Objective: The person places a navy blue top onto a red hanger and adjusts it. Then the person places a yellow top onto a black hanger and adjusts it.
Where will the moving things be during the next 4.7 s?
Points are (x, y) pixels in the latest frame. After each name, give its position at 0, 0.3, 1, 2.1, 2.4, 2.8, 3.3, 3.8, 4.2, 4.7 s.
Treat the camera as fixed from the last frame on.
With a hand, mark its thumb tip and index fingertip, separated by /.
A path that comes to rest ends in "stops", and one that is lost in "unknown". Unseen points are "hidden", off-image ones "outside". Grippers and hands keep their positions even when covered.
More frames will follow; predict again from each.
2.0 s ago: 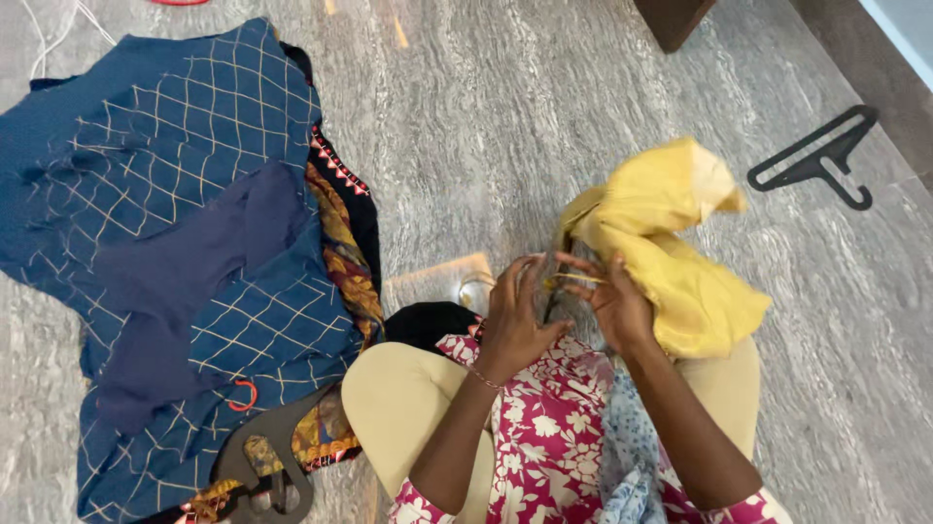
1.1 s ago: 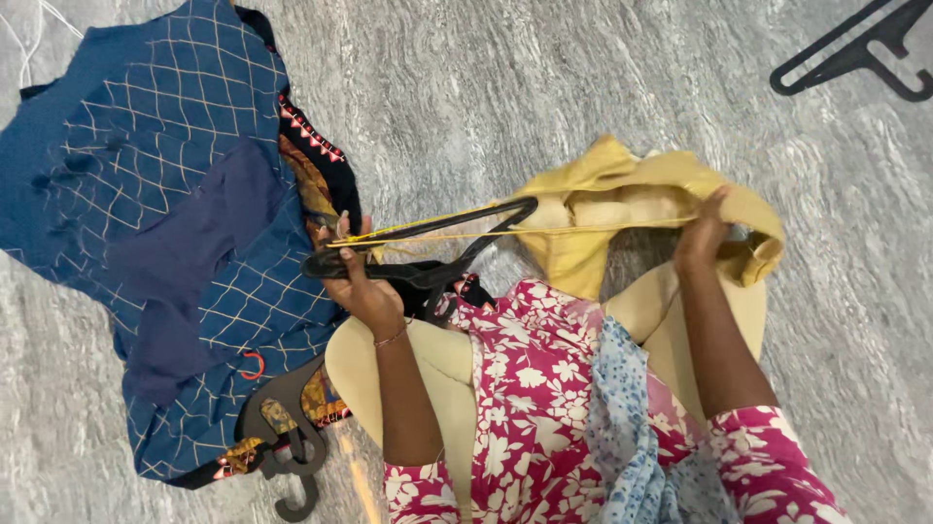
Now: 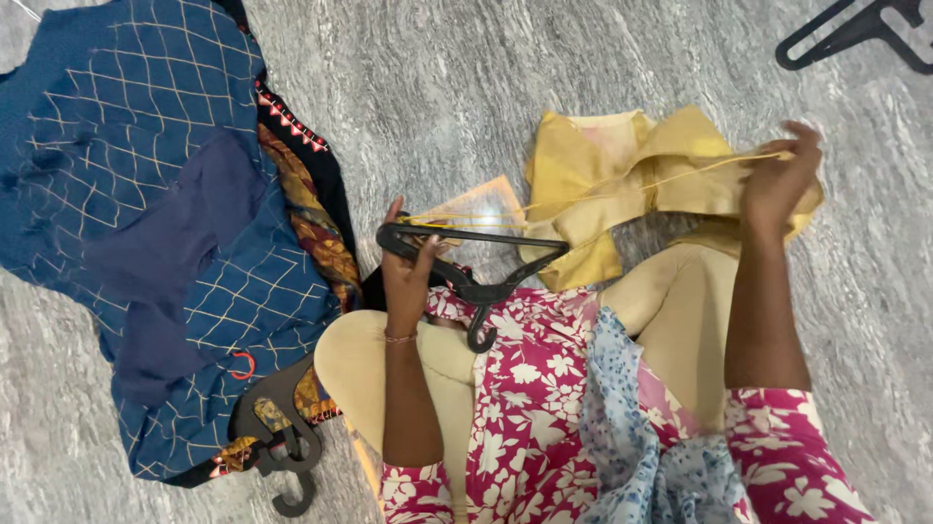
yellow blouse: (649, 186) (644, 175) (636, 168) (640, 138) (639, 165) (543, 183) (630, 209) (617, 217) (622, 188) (528, 86)
black plastic hanger: (475, 265) (498, 262) (555, 255) (395, 228) stops
left hand: (434, 241)/(399, 202) (483, 250)/(454, 203) (558, 281)/(555, 231) (484, 285)/(483, 246) (505, 275)/(499, 222) (443, 240)/(444, 226) (452, 231)/(427, 217) (578, 248)/(509, 219) (424, 169)/(420, 170) (396, 227)/(405, 206)
right hand: (773, 150)/(791, 121) (525, 244)/(517, 203) (676, 89)/(664, 94) (575, 235)/(568, 198) (536, 254)/(528, 242) (649, 234)/(653, 187) (728, 158)/(724, 141) (706, 242)/(692, 221) (831, 64)/(822, 38) (718, 168)/(714, 148)

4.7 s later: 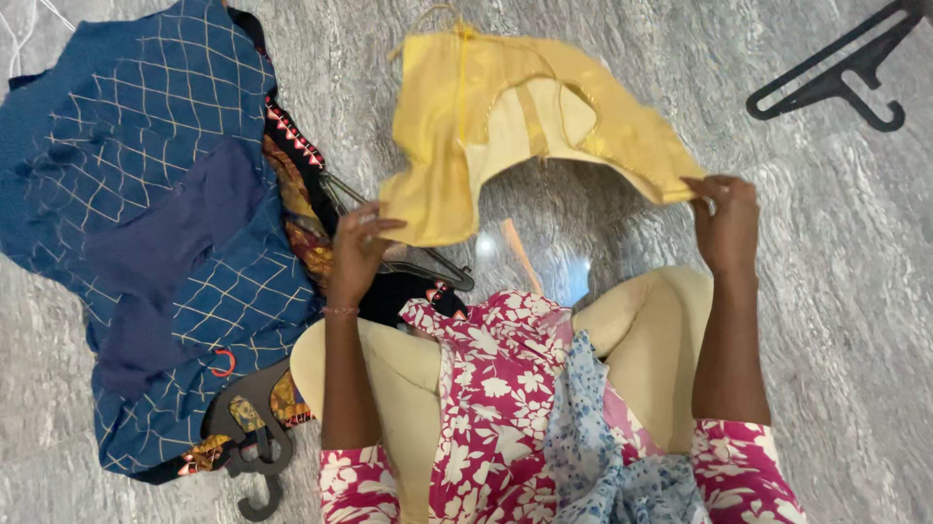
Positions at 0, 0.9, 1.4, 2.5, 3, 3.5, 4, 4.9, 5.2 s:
yellow blouse: (518, 116) (542, 175) (545, 182) (547, 189) (543, 199) (534, 195) (543, 200) stops
left hand: (390, 238)/(399, 218) (499, 312)/(505, 274) (477, 298)/(466, 287) (517, 250)/(513, 253) (505, 222)/(512, 219) (416, 236)/(422, 233) (513, 278)/(523, 276) (493, 277)/(501, 277) (508, 290)/(509, 269)
right hand: (692, 200)/(689, 181) (613, 282)/(608, 240) (599, 236)/(600, 218) (609, 209)/(604, 204) (618, 225)/(606, 213) (765, 198)/(743, 203) (558, 253)/(534, 224) (563, 283)/(557, 275) (560, 288)/(557, 280)

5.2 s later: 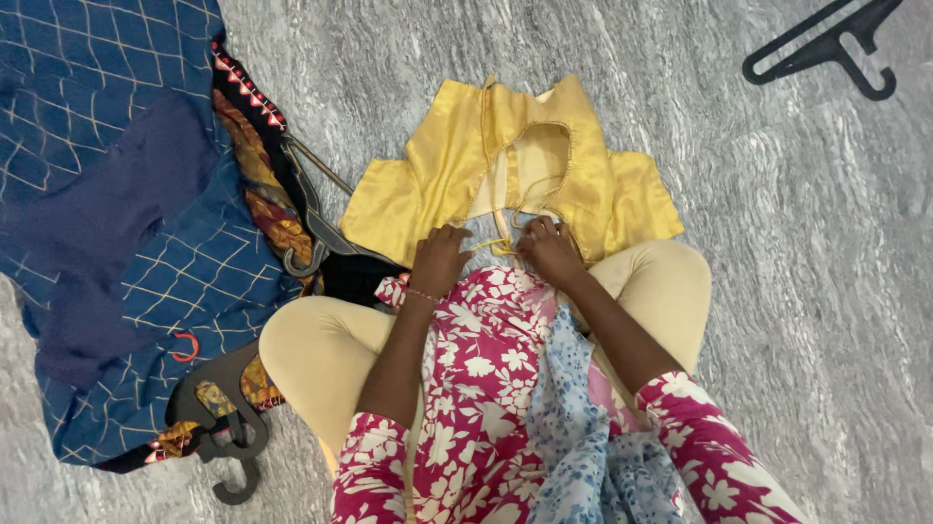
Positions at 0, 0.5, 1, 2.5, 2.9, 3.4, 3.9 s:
left hand: (469, 257)/(470, 235) (494, 257)/(500, 247) (501, 246)/(509, 237) (494, 239)/(496, 238) (497, 243)/(498, 245) (492, 242)/(495, 242) (508, 259)/(509, 261)

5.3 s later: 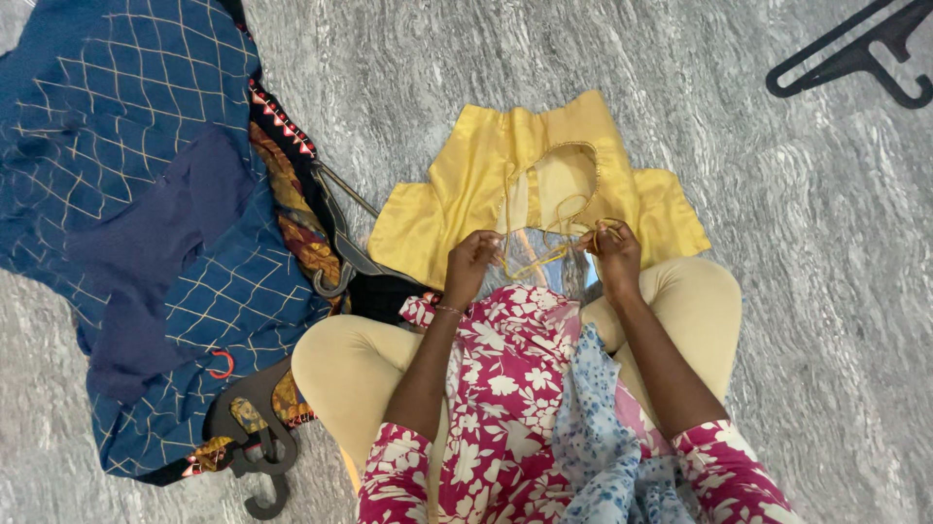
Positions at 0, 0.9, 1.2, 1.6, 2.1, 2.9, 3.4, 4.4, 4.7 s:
left hand: (499, 246)/(500, 233) (529, 289)/(532, 264) (524, 269)/(525, 262) (536, 279)/(537, 276) (451, 222)/(456, 217) (481, 249)/(488, 236) (488, 274)/(491, 233) (500, 272)/(493, 267) (460, 231)/(469, 239)
right hand: (599, 228)/(594, 226) (554, 267)/(546, 269) (560, 258)/(552, 258) (581, 244)/(575, 242) (627, 223)/(625, 219) (635, 148)/(648, 119) (551, 273)/(537, 250) (661, 217)/(658, 206) (708, 218)/(698, 212)

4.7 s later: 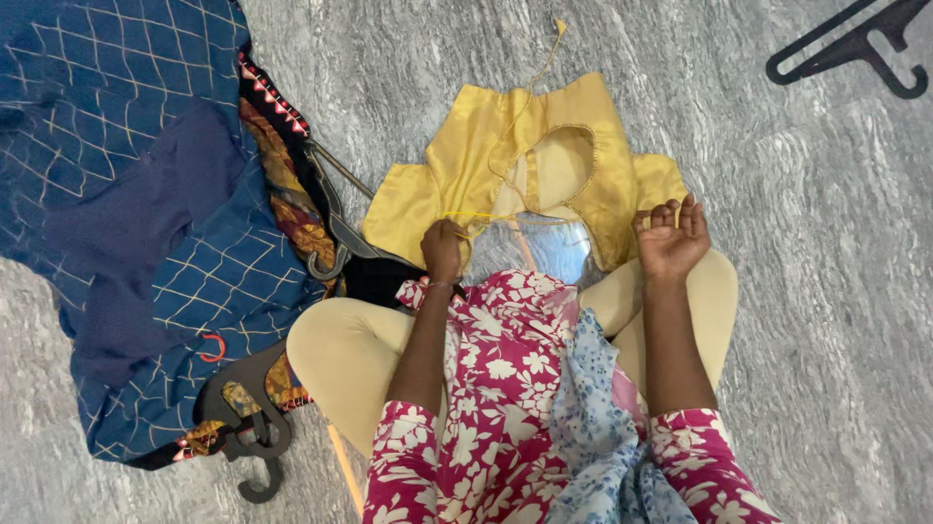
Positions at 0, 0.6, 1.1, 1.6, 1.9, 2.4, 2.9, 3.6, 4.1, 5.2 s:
left hand: (450, 221)/(460, 229) (497, 251)/(507, 223) (335, 216)/(292, 210) (428, 207)/(423, 194) (476, 226)/(479, 199) (521, 251)/(526, 241) (535, 260)/(525, 249) (517, 272)/(512, 269) (520, 269)/(520, 266) (495, 257)/(499, 247)
right hand: (698, 207)/(688, 201) (569, 243)/(543, 204) (574, 210)/(566, 215) (573, 218)/(571, 214) (559, 230)/(555, 227) (543, 255)/(531, 240) (529, 264)/(525, 262) (551, 233)/(541, 237) (536, 243)/(525, 243) (530, 254)/(522, 253)

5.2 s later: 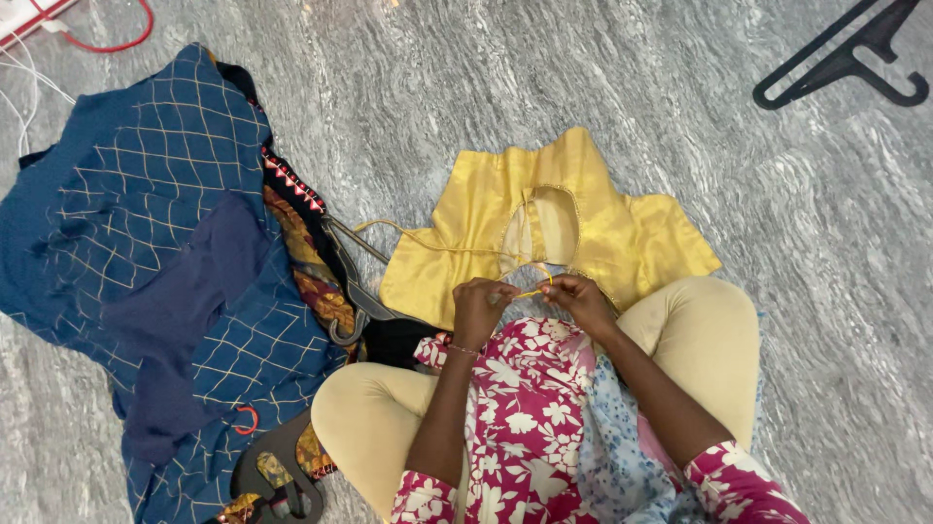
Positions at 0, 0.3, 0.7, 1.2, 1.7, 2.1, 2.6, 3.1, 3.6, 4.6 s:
left hand: (510, 296)/(513, 286) (508, 288)/(509, 277) (521, 303)/(523, 287) (536, 312)/(533, 305) (523, 292)/(513, 275) (522, 292)/(513, 276) (525, 298)/(529, 291) (504, 285)/(498, 271) (493, 284)/(491, 277) (495, 283)/(493, 260)

